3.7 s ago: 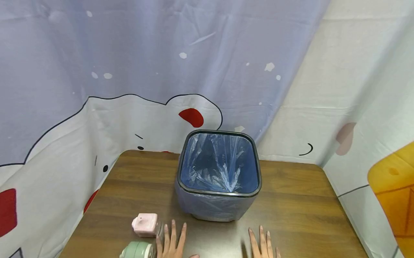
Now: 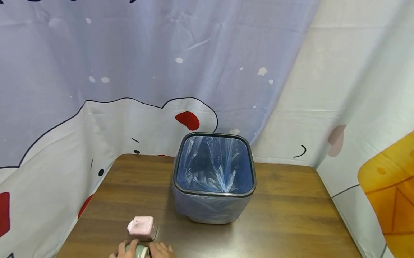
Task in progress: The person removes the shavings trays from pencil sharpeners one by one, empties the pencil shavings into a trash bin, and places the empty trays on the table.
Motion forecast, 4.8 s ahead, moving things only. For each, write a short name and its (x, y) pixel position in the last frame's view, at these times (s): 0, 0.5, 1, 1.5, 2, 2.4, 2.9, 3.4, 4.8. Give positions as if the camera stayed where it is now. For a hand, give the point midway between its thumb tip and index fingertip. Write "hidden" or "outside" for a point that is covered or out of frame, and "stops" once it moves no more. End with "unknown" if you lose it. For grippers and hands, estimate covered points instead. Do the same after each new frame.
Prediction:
clear green-tinted shavings tray: hidden hidden (149, 254) (150, 254) (153, 254) (156, 254) (160, 255) (170, 254) (204, 247)
right hand: (147, 248) (146, 248) (146, 249) (147, 249) (150, 250) (154, 251) (163, 252) (173, 250) (209, 241)

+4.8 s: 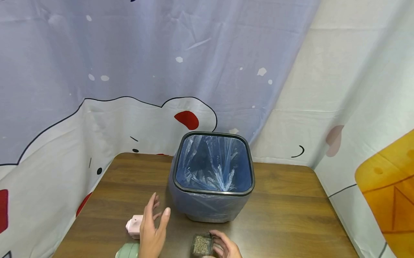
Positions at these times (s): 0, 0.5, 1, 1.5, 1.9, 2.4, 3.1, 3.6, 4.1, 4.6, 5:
clear green-tinted shavings tray: (202, 246) (214, 242) (218, 241) (219, 240) (220, 239) (222, 238) (225, 237) (228, 239) stops
left hand: (161, 199) (171, 183) (178, 179) stops
right hand: (207, 239) (218, 237) (223, 236) (224, 236) (225, 237) (228, 236) (232, 238) (242, 233) (242, 240) (243, 238) (242, 234)

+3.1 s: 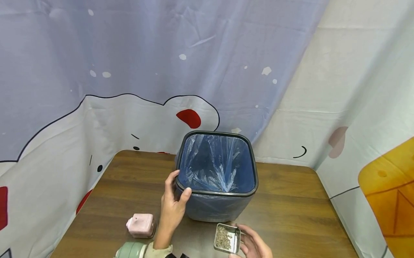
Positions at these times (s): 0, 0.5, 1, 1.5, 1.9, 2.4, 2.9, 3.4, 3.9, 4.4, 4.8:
clear green-tinted shavings tray: (227, 239) (230, 241) (233, 243) (233, 243) (232, 241) (230, 233) (228, 220) (229, 208) (228, 199) (229, 187) (227, 181)
right hand: (233, 239) (245, 235) (244, 242) (245, 240) (245, 236) (236, 234) (235, 219) (235, 209) (233, 199) (235, 186) (232, 181)

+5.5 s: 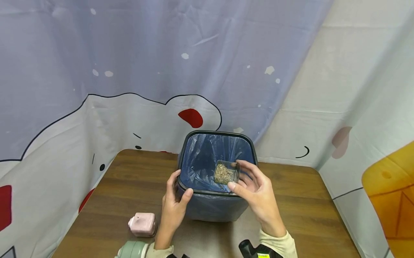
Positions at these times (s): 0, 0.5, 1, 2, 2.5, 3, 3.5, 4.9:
right hand: (232, 173) (230, 171) (225, 171) (222, 172) (222, 172) (222, 173) (220, 174) (219, 176)

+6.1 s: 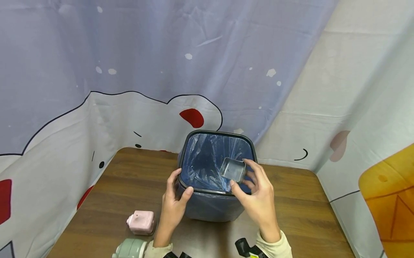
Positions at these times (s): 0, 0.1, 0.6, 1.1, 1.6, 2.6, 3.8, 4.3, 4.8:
clear green-tinted shavings tray: (233, 170) (232, 171) (232, 174) (233, 180) (235, 190) (235, 205) (224, 216) (222, 220) (218, 224)
right hand: (234, 170) (234, 170) (235, 174) (237, 180) (240, 190) (242, 204) (229, 215) (226, 219) (223, 222)

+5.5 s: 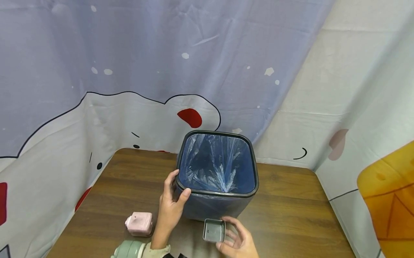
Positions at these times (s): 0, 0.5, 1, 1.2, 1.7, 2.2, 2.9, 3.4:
clear green-tinted shavings tray: (214, 231) (213, 236) (211, 240) (210, 241) (209, 244) (211, 246) (214, 248) (217, 249)
right hand: (218, 229) (216, 233) (213, 236) (212, 237) (211, 239) (213, 242) (216, 243) (217, 245)

